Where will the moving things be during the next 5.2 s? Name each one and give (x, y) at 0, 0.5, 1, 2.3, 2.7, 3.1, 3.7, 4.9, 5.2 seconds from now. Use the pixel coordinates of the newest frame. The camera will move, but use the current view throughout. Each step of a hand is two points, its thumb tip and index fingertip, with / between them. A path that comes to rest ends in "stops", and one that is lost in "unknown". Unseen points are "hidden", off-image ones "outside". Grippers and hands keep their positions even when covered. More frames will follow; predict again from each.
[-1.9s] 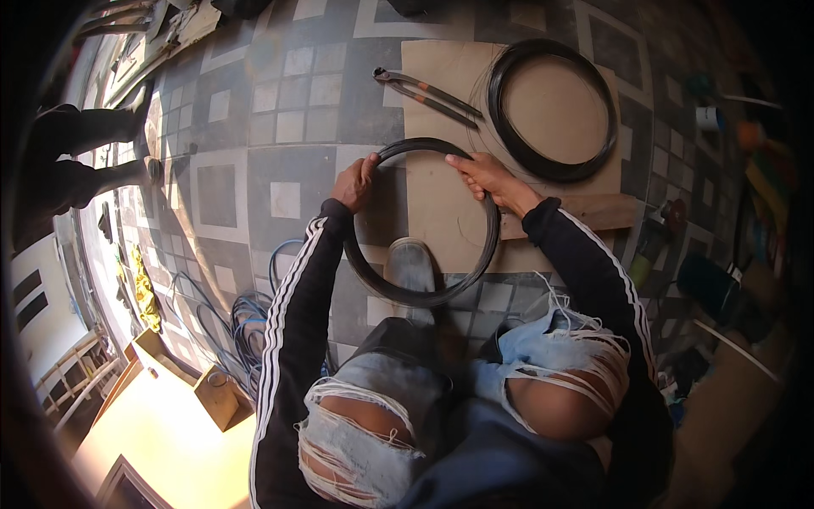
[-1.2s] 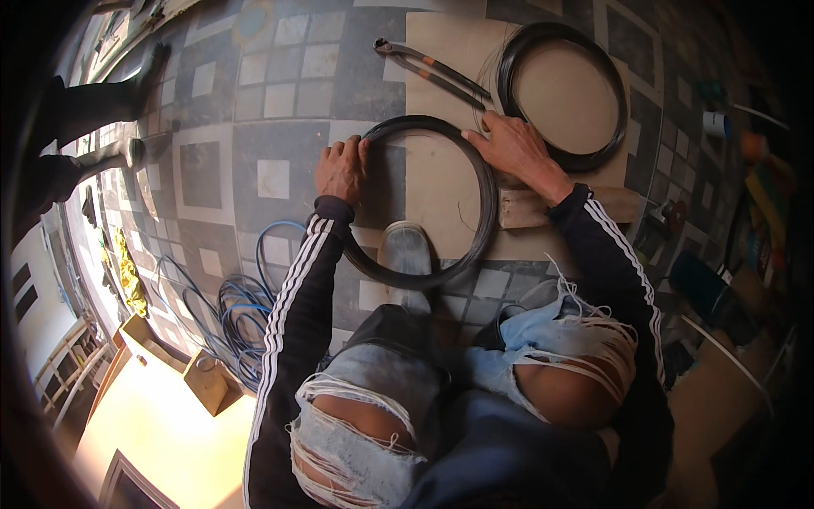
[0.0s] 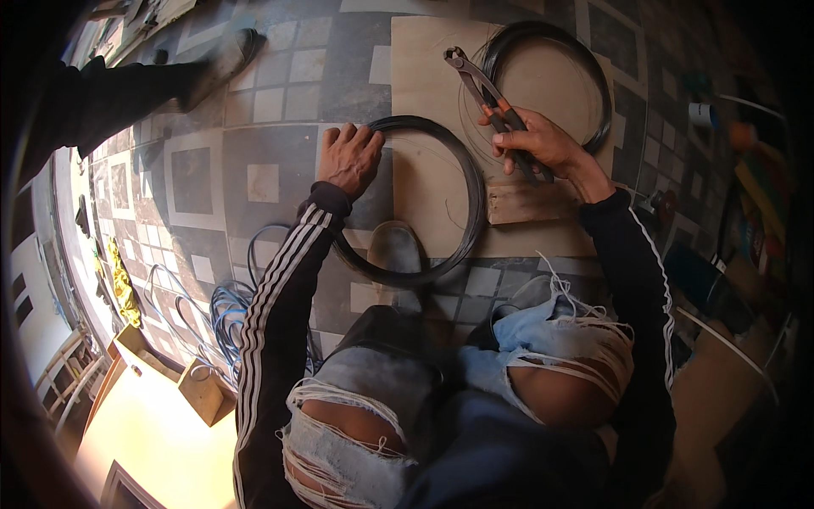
pincers with orange and black handles: (493, 102) (501, 155) (495, 157) (534, 132) (548, 115) (558, 134) stops
left hand: (373, 151)/(378, 140) (378, 144)/(385, 132) (380, 144)/(389, 131) (353, 144)/(352, 141) (393, 141)/(388, 135) (438, 162)/(434, 145) (349, 171)/(325, 156) (337, 167)/(329, 175) (338, 168)/(331, 174)
right hand: (495, 137)/(483, 122) (522, 183)/(502, 150) (520, 181)/(494, 149) (535, 160)/(539, 135) (521, 131)/(528, 113) (446, 134)/(432, 133) (538, 178)/(531, 167) (541, 180)/(546, 166) (467, 158)/(475, 112)

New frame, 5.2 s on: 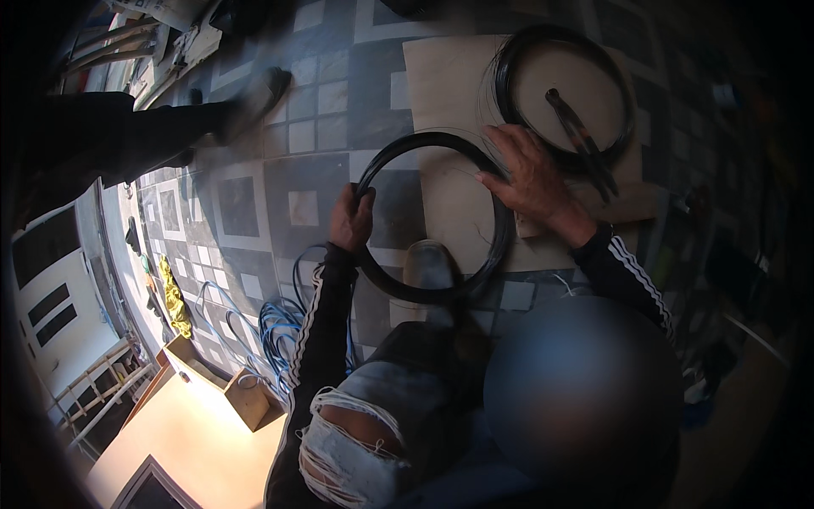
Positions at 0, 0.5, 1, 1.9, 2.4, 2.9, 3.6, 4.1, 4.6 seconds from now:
black wire coil: (432, 218) (433, 221) (431, 212) (334, 147) (340, 128) (387, 150) (425, 203) (386, 182) (375, 157)
left hand: (370, 192)/(364, 198) (380, 216)/(371, 213) (378, 234)/(365, 230) (256, 218)/(251, 207) (264, 234)/(260, 235) (299, 249)/(289, 236) (347, 242)/(354, 246) (297, 218)/(303, 222) (311, 182)/(291, 164)
right hand: (486, 175)/(488, 128) (454, 169)/(439, 116) (474, 182)/(462, 101) (461, 212)/(459, 179) (427, 183)/(416, 182) (466, 112)/(469, 118) (456, 148)/(467, 134) (435, 147)/(450, 131) (434, 137)/(446, 118)

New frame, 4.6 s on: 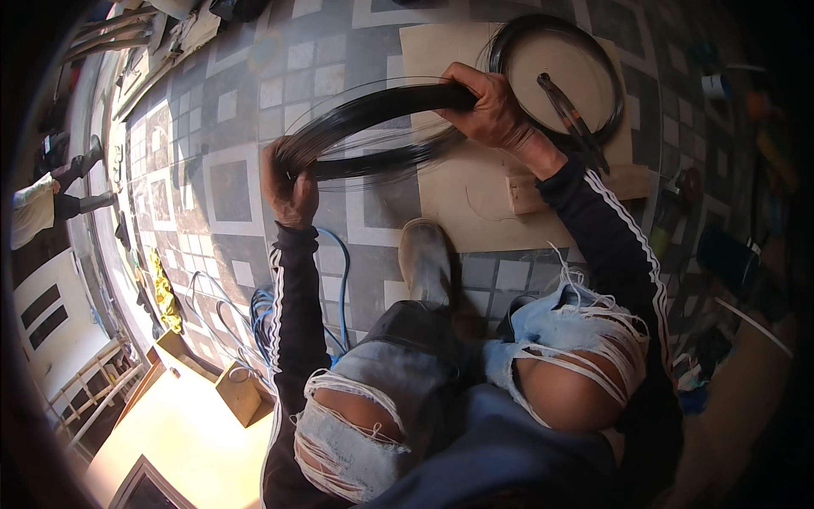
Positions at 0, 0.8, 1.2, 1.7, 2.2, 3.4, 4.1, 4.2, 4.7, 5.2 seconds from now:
black wire coil: (374, 130) (378, 117) (394, 130) (423, 183) (423, 183) (414, 190) (402, 189) stops
left hand: (308, 156)/(289, 138) (304, 129)/(290, 124) (306, 126)/(304, 146) (358, 174)/(352, 186) (401, 137)/(379, 93) (386, 121)/(364, 140) (360, 123)/(346, 146) stops
right hand: (432, 109)/(445, 92) (438, 91)/(446, 87) (436, 66)/(453, 82) (445, 125)/(466, 134) (440, 124)/(465, 134) (423, 135)/(445, 135) (512, 229)/(512, 220) (513, 233)/(512, 224) (530, 230)/(534, 229) (541, 244)/(543, 236)

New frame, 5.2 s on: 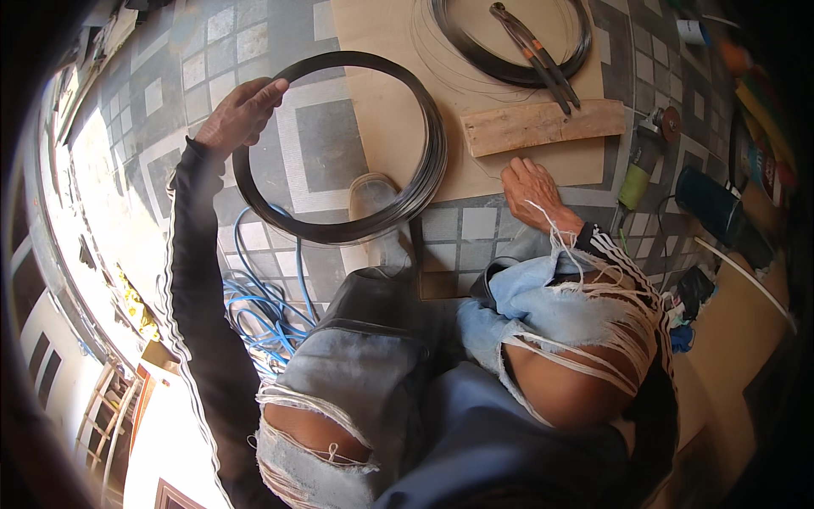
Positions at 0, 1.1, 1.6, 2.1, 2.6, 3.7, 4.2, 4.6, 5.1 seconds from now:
black wire coil: (340, 146) (342, 145) (343, 144) (346, 142) (349, 145) (360, 140) stops
short thin piece of tie wire: (487, 174) (476, 181) (437, 155) (318, 75) (299, 67) (327, 76) (324, 88) (321, 87) (320, 76)
left hand: (285, 78)/(273, 107) (289, 76)/(275, 104) (304, 72)/(286, 101) (319, 78)/(299, 88) (321, 83)/(312, 81) (311, 88)/(305, 78) (309, 85)/(308, 78) (312, 83)/(302, 80) (312, 73)/(304, 88)
right hand: (508, 187)/(509, 178) (477, 193)/(481, 182) (453, 161)/(463, 157) (360, 77)/(365, 73) (337, 69)/(346, 58) (350, 39)/(347, 33) (323, 97)/(323, 109) (333, 111)/(324, 103) (329, 99)/(318, 93)

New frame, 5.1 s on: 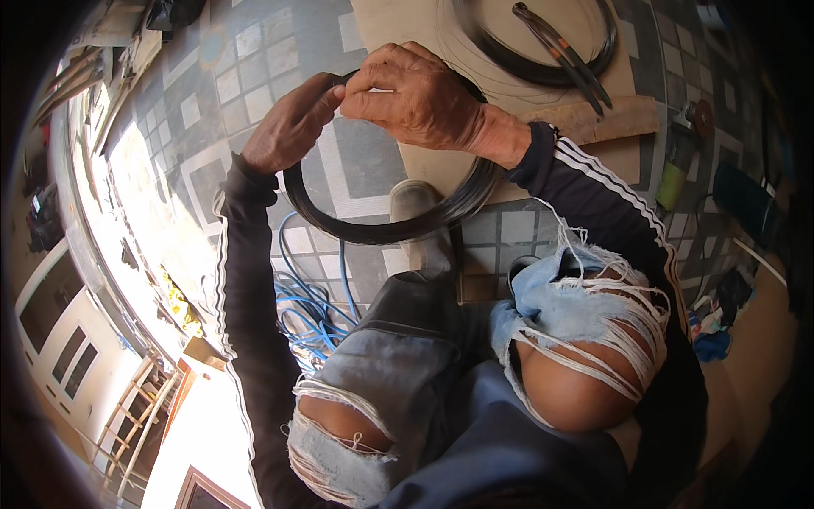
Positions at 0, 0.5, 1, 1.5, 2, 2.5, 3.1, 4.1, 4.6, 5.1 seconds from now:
pincers with orange and black handles: (562, 53) (562, 53) (562, 53) (562, 53) (562, 53) (562, 53) (562, 53) (561, 52) (557, 66) (426, 132)
short thin piece of tie wire: (346, 96) (347, 84) (356, 84) (366, 84) (375, 84) (354, 95) hidden (356, 107) stops
left hand: (341, 89)/(336, 102) (350, 97)/(347, 91) (380, 89)/(366, 81) (373, 96)/(359, 77) (361, 92)/(357, 83) (358, 81)/(346, 98) (357, 75)/(340, 103) (327, 79)/(341, 100) (331, 77)/(343, 100) (341, 76)/(347, 92)
right hand: (360, 113)/(349, 109) (357, 86)/(358, 79) (357, 58)/(363, 55) (376, 65)/(376, 78) (409, 106)/(398, 92) (371, 107)/(368, 98) (355, 103)/(353, 92) (561, 69)/(575, 55) (558, 102)/(536, 75) (440, 176)/(423, 135)

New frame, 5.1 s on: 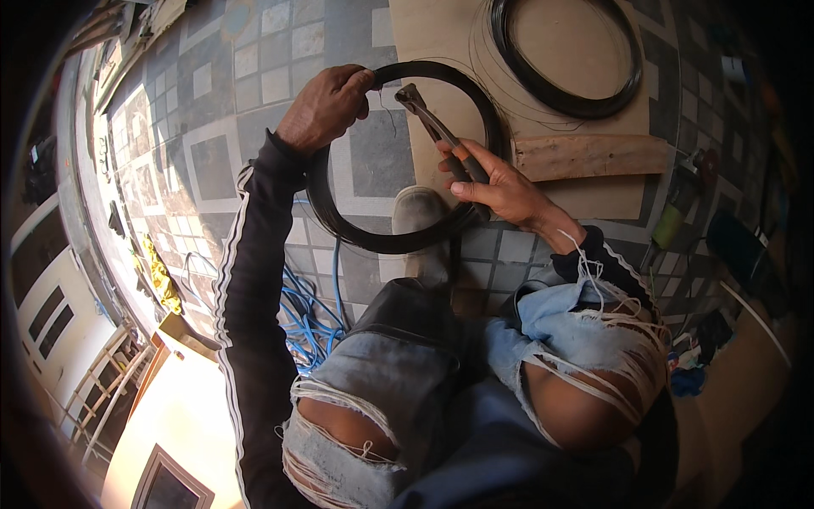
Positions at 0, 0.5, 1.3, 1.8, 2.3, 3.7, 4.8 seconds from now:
pincers with orange and black handles: (445, 141) (426, 151) hidden hidden (441, 156) (426, 144) (440, 147)
left hand: (371, 70)/(372, 88) (380, 71)/(376, 88) (385, 71)/(380, 82) (389, 72)/(386, 84) (377, 69)/(380, 80) (364, 74)/(371, 83) (366, 101)/(374, 88)
right hand: (453, 188)/(441, 144) (416, 149)/(416, 135) (372, 114)/(377, 121) (394, 100)/(385, 116) (467, 185)/(456, 151) (435, 187)/(430, 145) (464, 179)/(445, 164)

